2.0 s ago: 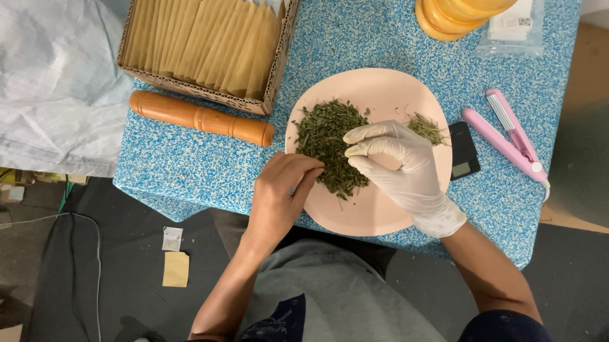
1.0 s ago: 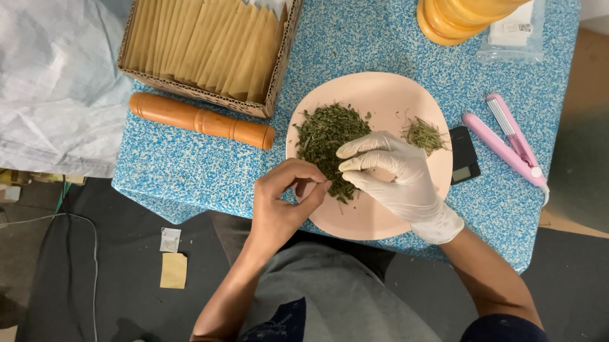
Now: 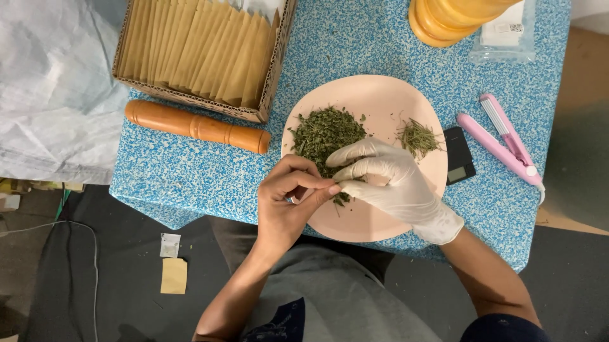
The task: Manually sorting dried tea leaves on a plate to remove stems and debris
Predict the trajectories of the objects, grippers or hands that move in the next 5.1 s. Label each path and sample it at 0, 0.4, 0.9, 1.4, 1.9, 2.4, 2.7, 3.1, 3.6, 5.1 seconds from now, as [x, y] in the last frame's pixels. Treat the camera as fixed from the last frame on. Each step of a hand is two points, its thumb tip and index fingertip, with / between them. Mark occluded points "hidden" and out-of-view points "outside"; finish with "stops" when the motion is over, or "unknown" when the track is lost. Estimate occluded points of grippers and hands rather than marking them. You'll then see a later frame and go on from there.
thin dried tea stem: hidden hidden hidden hidden hidden hidden [317, 183] [318, 178] [351, 167] hidden
left hand: [338, 186]/[334, 182] [310, 175]/[319, 163] [299, 166]/[308, 156] [320, 178]/[321, 170] [315, 180]/[318, 173] [321, 189]/[320, 179] [314, 187]/[316, 184] [317, 182]/[313, 184] [316, 181]/[318, 173] [322, 183]/[323, 173]
right hand: [336, 186]/[335, 179] [419, 131]/[415, 139] [437, 115]/[435, 110] [338, 178]/[342, 169] [332, 179]/[338, 174] [326, 181]/[326, 180] [322, 184]/[321, 179] [324, 172]/[326, 172] [352, 160]/[361, 161] [328, 174]/[331, 175]

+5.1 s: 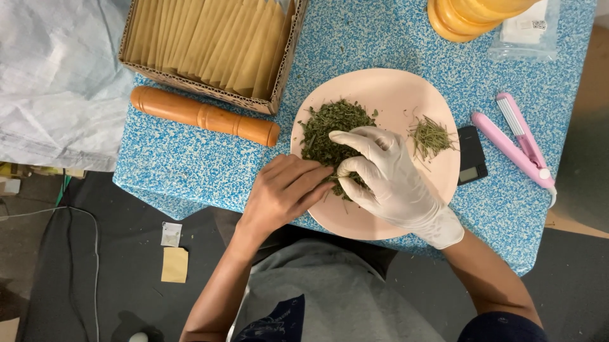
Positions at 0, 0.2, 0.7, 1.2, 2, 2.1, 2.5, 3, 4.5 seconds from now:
thin dried tea stem: [337, 177] [337, 174] [341, 171] [335, 180] [339, 175] [341, 173] [340, 177] [335, 178] [443, 128]
left hand: [333, 181]/[335, 171] [327, 178]/[331, 173] [326, 175]/[327, 175] [326, 178]/[328, 177] [317, 172]/[322, 174] [322, 173]/[326, 173] [331, 190]/[333, 169] [321, 176]/[327, 176] [317, 168]/[329, 164]
right hand: [339, 172]/[342, 172] [344, 168]/[346, 170] [350, 163]/[352, 166] [347, 172]/[343, 182] [352, 178]/[345, 176] [355, 176]/[350, 173] [351, 184]/[343, 178] [345, 184]/[341, 180] [453, 128]/[447, 126]

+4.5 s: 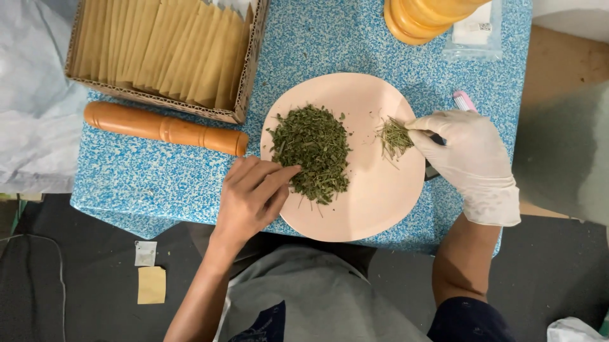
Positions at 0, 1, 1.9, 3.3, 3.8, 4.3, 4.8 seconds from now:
left hand: [286, 176]/[297, 170] [290, 172]/[297, 168] [287, 175]/[295, 170] [298, 179]/[295, 182] [304, 188]/[301, 170] [297, 183]/[297, 185] [300, 187]/[308, 177]
right hand: [413, 128]/[407, 126] [311, 171]/[322, 172] [308, 180]/[315, 174] [321, 172]/[323, 172] [311, 178]/[314, 176] [317, 169]/[317, 169] [310, 175]/[314, 174]

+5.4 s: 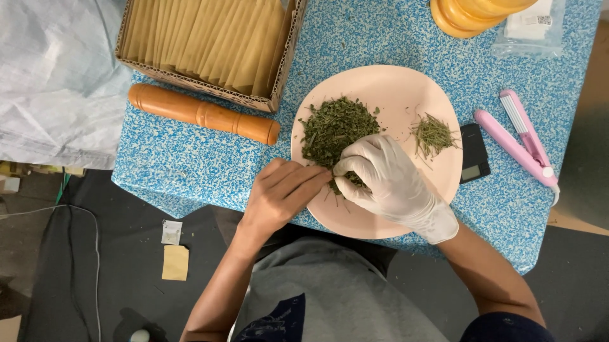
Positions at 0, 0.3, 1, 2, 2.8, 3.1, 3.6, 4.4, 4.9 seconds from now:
thin dried tea stem: hidden hidden hidden hidden hidden hidden hidden [351, 166] [335, 176]
left hand: [324, 176]/[332, 176] [325, 174]/[330, 173] [322, 170]/[327, 170] [328, 176]/[331, 171] [325, 177]/[323, 174] [317, 171]/[329, 164] [328, 175]/[331, 166] [334, 182]/[336, 168] [333, 183]/[334, 179]
right hand: [337, 172]/[340, 169] [344, 165]/[346, 163] [346, 165]/[338, 158] [374, 146]/[366, 155] [441, 114]/[448, 123] [425, 117]/[423, 112] [362, 172]/[378, 150] [356, 167]/[359, 160] [339, 177]/[344, 174]

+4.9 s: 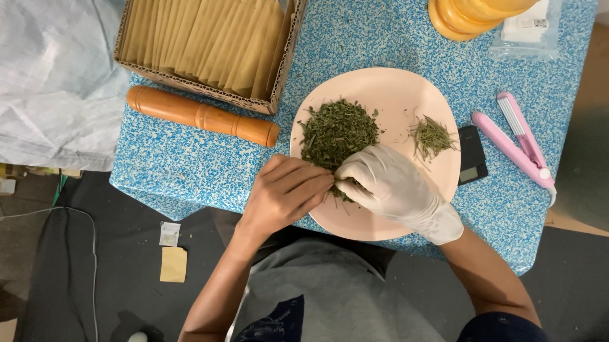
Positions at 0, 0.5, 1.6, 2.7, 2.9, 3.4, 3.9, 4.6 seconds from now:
left hand: [333, 186]/[334, 181] [324, 175]/[328, 176] [321, 173]/[325, 176] [322, 176]/[327, 176] [325, 180]/[329, 181] [324, 181]/[327, 187] [310, 164]/[317, 166] [319, 177]/[320, 180]
right hand: [338, 179]/[343, 176] [338, 175]/[344, 173] [352, 184]/[348, 185] [352, 184]/[347, 178] [346, 178]/[339, 174] [334, 187]/[332, 183] [343, 182]/[338, 175] [329, 179]/[338, 179]

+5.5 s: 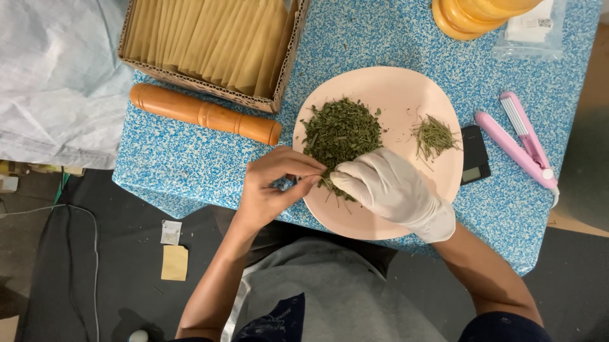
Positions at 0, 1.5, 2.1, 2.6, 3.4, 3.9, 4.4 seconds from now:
thin dried tea stem: [326, 175] [334, 162] [331, 168] [330, 168] [333, 164] hidden hidden
left hand: [320, 174]/[322, 176] [323, 170]/[330, 161] [323, 170]/[330, 167] [318, 167]/[329, 165] [315, 163]/[325, 161] [316, 162]/[324, 160] [322, 170]/[332, 168]
right hand: [333, 173]/[338, 171] [341, 163]/[342, 160] [337, 167]/[338, 167] [339, 165]/[338, 164] [347, 161]/[346, 158] [350, 152]/[346, 150] [336, 168]/[339, 168]

